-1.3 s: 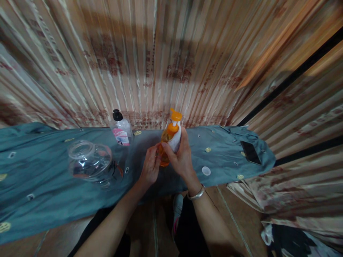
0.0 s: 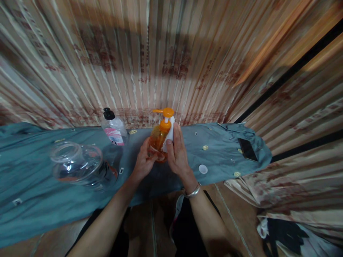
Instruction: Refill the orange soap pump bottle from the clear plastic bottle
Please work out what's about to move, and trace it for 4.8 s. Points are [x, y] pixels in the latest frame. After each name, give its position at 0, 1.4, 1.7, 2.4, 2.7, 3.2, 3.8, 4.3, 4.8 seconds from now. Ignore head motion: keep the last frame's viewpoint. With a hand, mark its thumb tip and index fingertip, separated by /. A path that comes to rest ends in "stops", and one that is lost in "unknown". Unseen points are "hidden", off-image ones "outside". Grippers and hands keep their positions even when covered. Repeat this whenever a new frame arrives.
orange soap pump bottle: [160, 138] [161, 140] [164, 141] [167, 140] [168, 141] [166, 139] [165, 138] [162, 138] [153, 138]
white tissue: [170, 135] [172, 140] [173, 145] [176, 145] [178, 148] [182, 147] [180, 151] [178, 151] [168, 162]
left hand: [159, 152]/[153, 137] [159, 157]/[153, 142] [152, 156]/[153, 144] [158, 157]/[157, 146] [158, 153]/[158, 144] [165, 153]/[159, 136] [165, 155]/[156, 136] [167, 156]/[158, 142] [164, 155]/[154, 145]
right hand: [167, 141]/[172, 122] [167, 145]/[174, 130] [173, 143]/[170, 134] [157, 151]/[173, 131] [159, 153]/[172, 133] [161, 151]/[168, 131] [162, 153]/[167, 137] [161, 153]/[163, 141] unknown

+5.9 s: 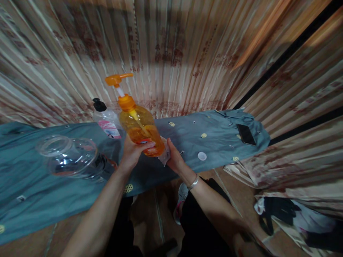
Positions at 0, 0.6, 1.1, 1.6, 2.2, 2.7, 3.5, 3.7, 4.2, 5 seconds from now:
orange soap pump bottle: [139, 124] [134, 125] [128, 124] [149, 124] [182, 116] [185, 115] [189, 116] stops
white tissue: [165, 152] [153, 165] [161, 149] [159, 156] stops
left hand: [156, 142]/[144, 133] [153, 140]/[140, 132] [148, 140]/[133, 131] [162, 142]/[147, 130] [181, 123]/[178, 118] unknown
right hand: [165, 135]/[155, 138] [157, 144]/[143, 150] [157, 149]/[162, 137] [150, 152]/[156, 132] [178, 134]/[182, 126] [180, 131]/[184, 125] [184, 133]/[187, 122] [184, 135]/[188, 124] [187, 140]/[189, 136] [159, 140]/[160, 141]

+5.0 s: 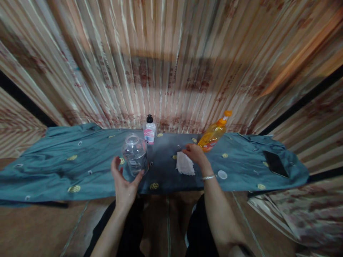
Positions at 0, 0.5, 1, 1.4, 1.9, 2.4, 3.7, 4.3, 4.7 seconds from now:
small clear bottle with pink label: [150, 133] [150, 133] [152, 129] [170, 140] [176, 148] [179, 157] stops
black bottle cap: [150, 119] [150, 119] [152, 119] [178, 125] [184, 130] [191, 138] [187, 136] stops
large clear plastic drink bottle: [136, 156] [142, 149] stops
left hand: [143, 169]/[117, 157] [150, 158]/[139, 153] [147, 162]/[131, 153] [159, 179]/[158, 172] [182, 162]/[165, 144] [176, 172]/[171, 154] [174, 176]/[169, 159] stops
right hand: [183, 150]/[184, 152] [164, 144]/[164, 137] [147, 131]/[153, 122] [167, 136]/[175, 131] [169, 144]/[178, 140] [184, 138]/[180, 143] [183, 141]/[186, 141] [187, 141]/[188, 141] [186, 141]/[188, 140]

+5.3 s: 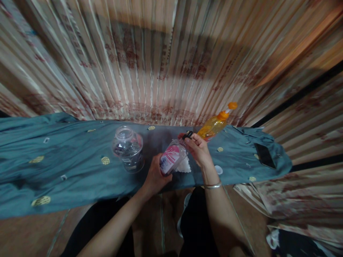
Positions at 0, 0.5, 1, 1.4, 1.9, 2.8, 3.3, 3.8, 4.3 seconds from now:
black bottle cap: [188, 136] [188, 137] [189, 136] [191, 137] [191, 138] [192, 138] [191, 138] [211, 134] [207, 159]
right hand: [184, 138]/[183, 137] [184, 139]/[183, 136] [184, 139]/[183, 136] [190, 140]/[186, 135] [189, 143]/[187, 133] [185, 142]/[185, 137] [184, 142]/[184, 138] [205, 137]/[203, 135] [202, 160]/[207, 159]

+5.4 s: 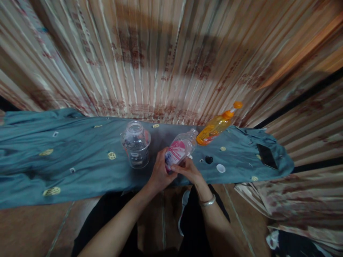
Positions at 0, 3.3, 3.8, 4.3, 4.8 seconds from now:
small clear bottle with pink label: [180, 149] [191, 141] stops
large clear plastic drink bottle: [137, 145] [139, 139] [144, 137] [138, 131] [138, 130]
left hand: [176, 168]/[170, 149] [151, 164]/[137, 152] [150, 163]/[141, 150] [140, 155]/[130, 149] [132, 151]/[131, 146]
right hand: [168, 167]/[168, 159] [184, 151]/[189, 145] [184, 151]/[190, 145] [187, 150]/[192, 144] unknown

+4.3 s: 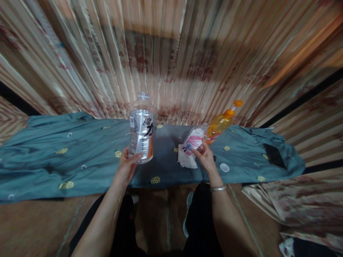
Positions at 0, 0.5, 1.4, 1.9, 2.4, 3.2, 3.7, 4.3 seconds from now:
large clear plastic drink bottle: [142, 131] [142, 130] [151, 134] [154, 133] [154, 136] [156, 137] [155, 136] [150, 135]
left hand: [144, 153]/[135, 148] [137, 149]/[136, 144] [134, 143]/[140, 141] [134, 137]/[143, 137] [133, 137]/[137, 136] [137, 135]/[137, 136] [135, 134]/[137, 134] [132, 132]/[133, 131]

